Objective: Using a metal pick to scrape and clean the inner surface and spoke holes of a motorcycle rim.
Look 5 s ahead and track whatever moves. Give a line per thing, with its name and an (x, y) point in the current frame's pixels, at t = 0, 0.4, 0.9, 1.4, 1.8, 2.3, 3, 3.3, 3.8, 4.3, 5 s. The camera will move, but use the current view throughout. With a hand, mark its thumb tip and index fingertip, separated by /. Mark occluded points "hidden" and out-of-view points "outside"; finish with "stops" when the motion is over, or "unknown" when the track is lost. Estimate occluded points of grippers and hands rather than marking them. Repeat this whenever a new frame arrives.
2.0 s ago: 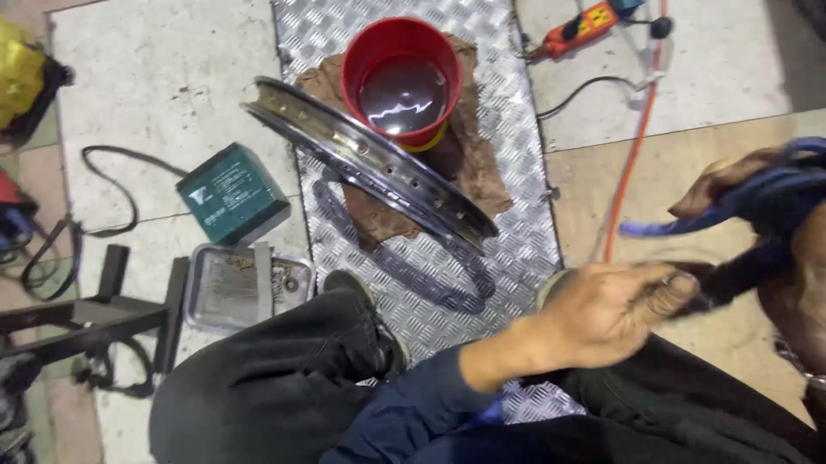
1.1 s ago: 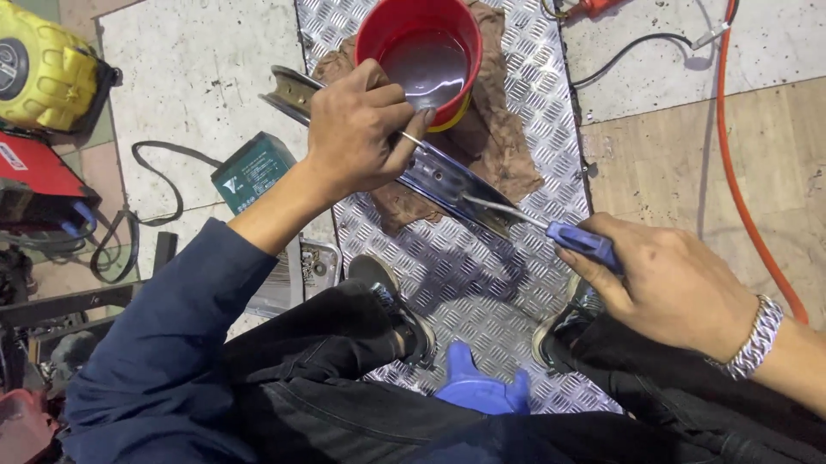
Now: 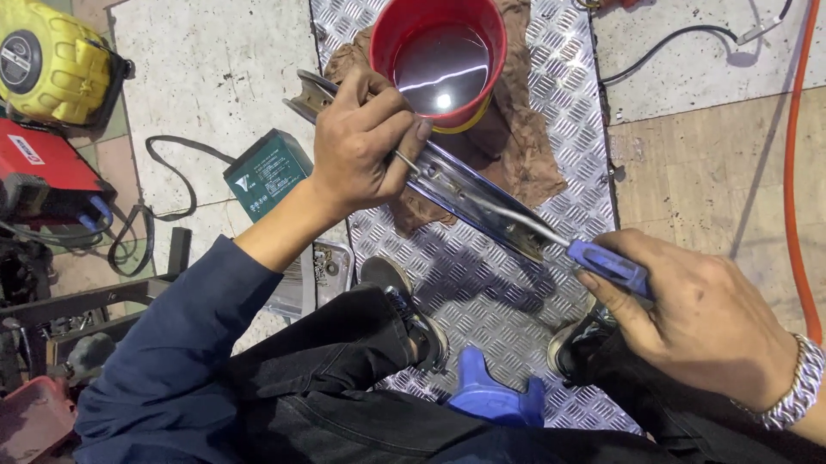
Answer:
chrome motorcycle rim: (419, 168) (414, 162) (422, 180) (436, 183) (435, 192) (441, 196) (453, 192) (459, 188) (464, 181) (466, 174) (470, 175)
blue air blow gun: (599, 262) (613, 256) (601, 270) (586, 263) (604, 235) (624, 238) (595, 238) (593, 247) (586, 259) (584, 272) (564, 270)
thin metal spoke pick: (405, 160) (357, 120) (384, 160) (402, 174) (401, 185) (403, 192) (395, 188) (406, 174) (396, 151) (388, 140) (379, 131)
orange air hose: (789, 180) (755, 157) (786, 167) (775, 176) (722, 145) (736, 144) (738, 244) (747, 246) (757, 213) (770, 211) (762, 206)
left hand: (423, 121)/(411, 136) (370, 83)/(370, 103) (402, 121)/(402, 132) (422, 131)/(411, 147) (420, 144)/(417, 154) (423, 150)/(422, 159) (417, 148)/(420, 152) (430, 134)/(428, 144) (419, 111)/(406, 134) (413, 104)/(399, 126) (402, 96)/(395, 116)
right hand: (588, 285)/(594, 259) (603, 280)/(606, 241) (589, 296)/(591, 257) (576, 289)/(577, 262) (587, 261)/(597, 293) (611, 260)/(609, 288) (598, 251)/(596, 226) (618, 262)/(606, 222) (608, 271)/(620, 247) (623, 278)/(627, 265) (578, 291)/(591, 278)

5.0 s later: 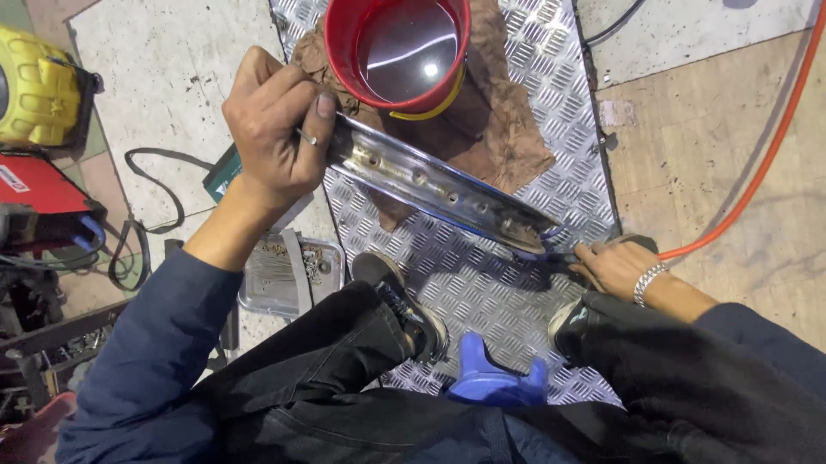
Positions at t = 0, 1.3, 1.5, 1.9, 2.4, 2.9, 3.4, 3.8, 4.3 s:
chrome motorcycle rim: (413, 177) (353, 203) (335, 212) (340, 210) (344, 154) (343, 142) (337, 140) stops
blue air blow gun: (558, 247) (482, 243) stops
thin metal spoke pick: (307, 137) (341, 165) (348, 171) (424, 208) (520, 254) (520, 247) (537, 240) (525, 231) (510, 227)
orange air hose: (768, 161) (716, 26) stops
left hand: (322, 96)/(328, 117) (318, 135)/(312, 134) (301, 134)/(295, 146) (339, 164)/(325, 157) (360, 133)/(342, 122) (387, 132)/(353, 122) (397, 128)/(350, 125) (397, 127)/(344, 128) (397, 128)/(341, 134)
right hand: (573, 269)/(586, 254) (329, 174)/(315, 144) (371, 202)/(379, 194) (268, 175)/(291, 180) (474, 235)/(455, 209) (474, 217)/(472, 205) (485, 200)/(500, 208) (478, 204)/(487, 196) (472, 200)/(476, 195)

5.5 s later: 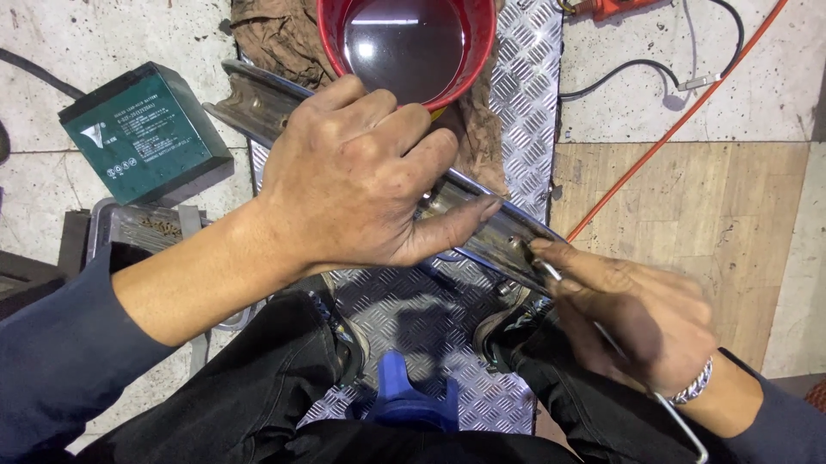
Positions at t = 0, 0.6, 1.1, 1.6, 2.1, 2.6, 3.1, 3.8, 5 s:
thin metal spoke pick: (619, 349) (613, 345) (615, 348) (605, 344) (593, 340) (592, 341) (593, 340) (602, 344) (608, 341)

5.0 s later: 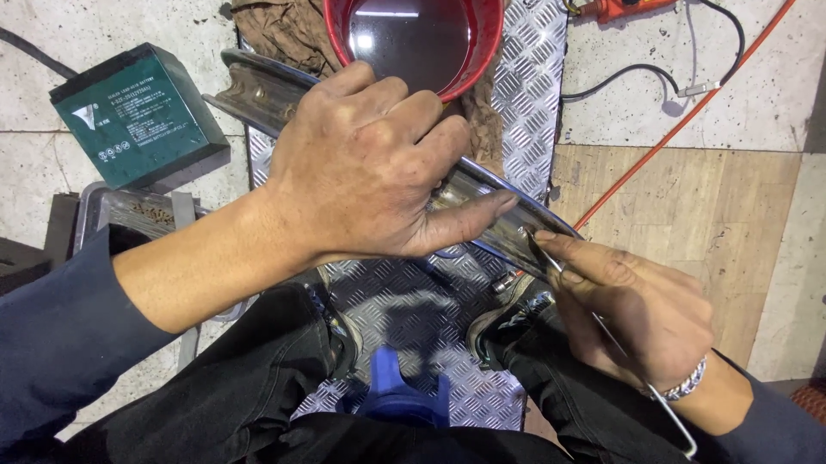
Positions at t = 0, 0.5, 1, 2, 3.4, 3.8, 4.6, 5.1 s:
thin metal spoke pick: (612, 338) (618, 341) (618, 340) (633, 340) (604, 333) (608, 333) (668, 342) (658, 342)
right hand: (558, 283)/(574, 290) (559, 285)/(577, 292) (558, 282)/(578, 292) (566, 281)/(592, 298) (560, 276)/(572, 284) (560, 277)/(571, 282) (574, 283)/(610, 303) (570, 281)/(601, 296)

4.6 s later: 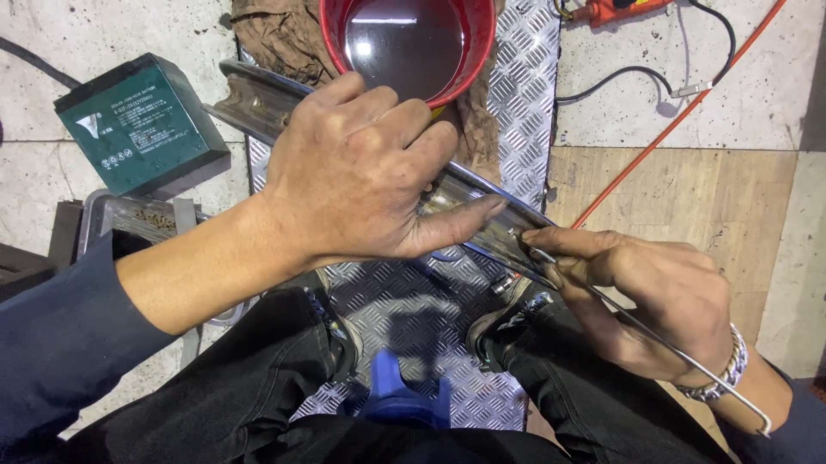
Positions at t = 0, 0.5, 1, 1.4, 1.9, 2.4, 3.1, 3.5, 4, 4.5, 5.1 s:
chrome motorcycle rim: (390, 178) (389, 175) (388, 170) (386, 167) (384, 165) (383, 165) (398, 219) (375, 237) (421, 229) (427, 225) (438, 223)
thin metal spoke pick: (652, 334) (642, 335) (625, 331) (625, 331) (622, 329) (620, 330) (628, 371) (575, 430) (545, 448) (540, 435) (551, 424)
left hand: (506, 207)/(407, 171) (503, 205)/(407, 167) (501, 192)/(406, 157) (498, 188)/(403, 157) (498, 184)/(403, 152) (496, 187)/(402, 152) (423, 284)/(432, 170) (441, 346)/(515, 242) (507, 259)/(485, 242) (532, 272)/(500, 254) (547, 266)/(509, 248)
right hand: (561, 279)/(596, 298) (557, 277)/(588, 291) (557, 267)/(585, 287) (553, 268)/(578, 280) (554, 266)/(572, 276) (551, 271)/(570, 277) (554, 308)/(578, 311) (500, 349)/(524, 361) (510, 374)/(515, 382) (524, 367)/(526, 388) (537, 359)/(541, 383)

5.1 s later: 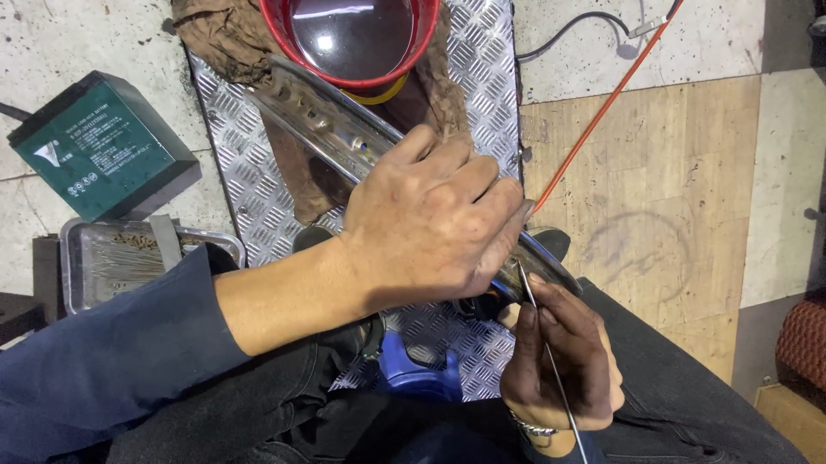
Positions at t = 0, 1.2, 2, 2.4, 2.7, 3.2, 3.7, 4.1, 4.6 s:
chrome motorcycle rim: (416, 188) (416, 221) (466, 240) (476, 244) (478, 245) (476, 239) (475, 240) (479, 241) (484, 244)
thin metal spoke pick: (552, 361) (577, 383) (583, 401) (591, 398) (594, 392) (575, 399) (599, 409) (587, 412) (591, 408)
left hand: (527, 212)/(488, 201) (482, 221)/(443, 224) (485, 235)/(442, 247) (488, 236)/(445, 248) (485, 232)/(442, 247) (486, 233)/(452, 238) (487, 234)/(448, 243) (487, 239)/(448, 248) (490, 239)/(445, 252)
right hand: (532, 304)/(539, 326) (507, 321)/(524, 343) (509, 339)/(519, 351) (513, 345)/(527, 347) (510, 348)/(525, 346) (504, 336)/(519, 349) (513, 340)/(525, 351) (514, 351)/(518, 349) (530, 353)/(528, 358)

